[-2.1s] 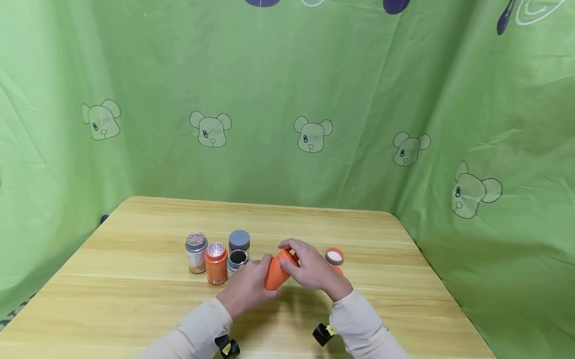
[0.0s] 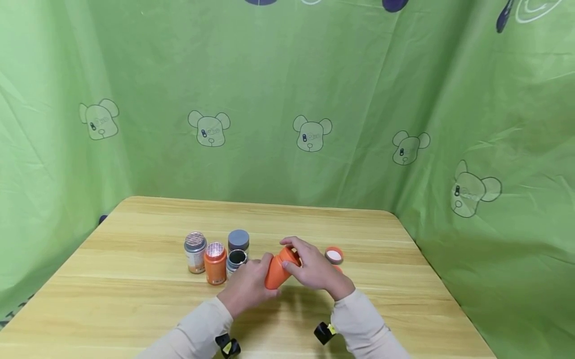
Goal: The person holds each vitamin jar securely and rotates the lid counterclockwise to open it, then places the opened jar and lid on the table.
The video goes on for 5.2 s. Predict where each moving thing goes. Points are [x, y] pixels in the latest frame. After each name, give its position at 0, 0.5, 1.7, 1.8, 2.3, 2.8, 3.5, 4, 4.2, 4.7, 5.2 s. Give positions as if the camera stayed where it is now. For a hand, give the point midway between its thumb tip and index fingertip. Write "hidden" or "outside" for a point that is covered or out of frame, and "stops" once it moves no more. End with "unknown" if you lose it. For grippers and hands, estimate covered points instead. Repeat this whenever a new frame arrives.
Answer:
plain orange vitamin jar: [277, 273] [277, 274] [280, 272] [281, 272] [282, 272] [280, 271] [277, 270] [278, 274] [272, 268] [268, 270] [265, 268]
orange jar lid: [290, 256] [292, 255] [309, 243] [310, 240] [313, 242] stops
left hand: [291, 274] [291, 275] [292, 275] [293, 276] [294, 277] [293, 275] [290, 266] [298, 271] [300, 297] [300, 309] [295, 308]
right hand: [296, 252] [299, 249] [323, 244] [325, 244] [328, 248] [329, 247] [325, 246] [288, 229] [271, 229] [255, 243] [251, 241]

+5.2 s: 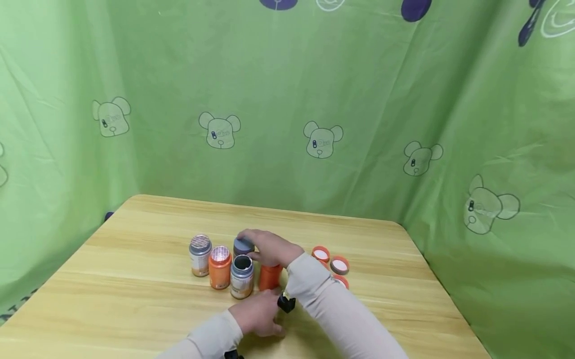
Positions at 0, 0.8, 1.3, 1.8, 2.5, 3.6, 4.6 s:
plain orange vitamin jar: [270, 275] [263, 265] [260, 259] stops
gray labeled vitamin jar: [243, 252] [272, 237] [290, 269] [284, 280] [285, 289] stops
gray jar lid: [243, 243] [276, 222] [293, 247] [290, 264] [293, 276] stops
left hand: [299, 318] [292, 304] [292, 289] [304, 277] [301, 288] stops
right hand: [257, 246] [288, 222] [301, 242] [298, 261] [300, 274] stops

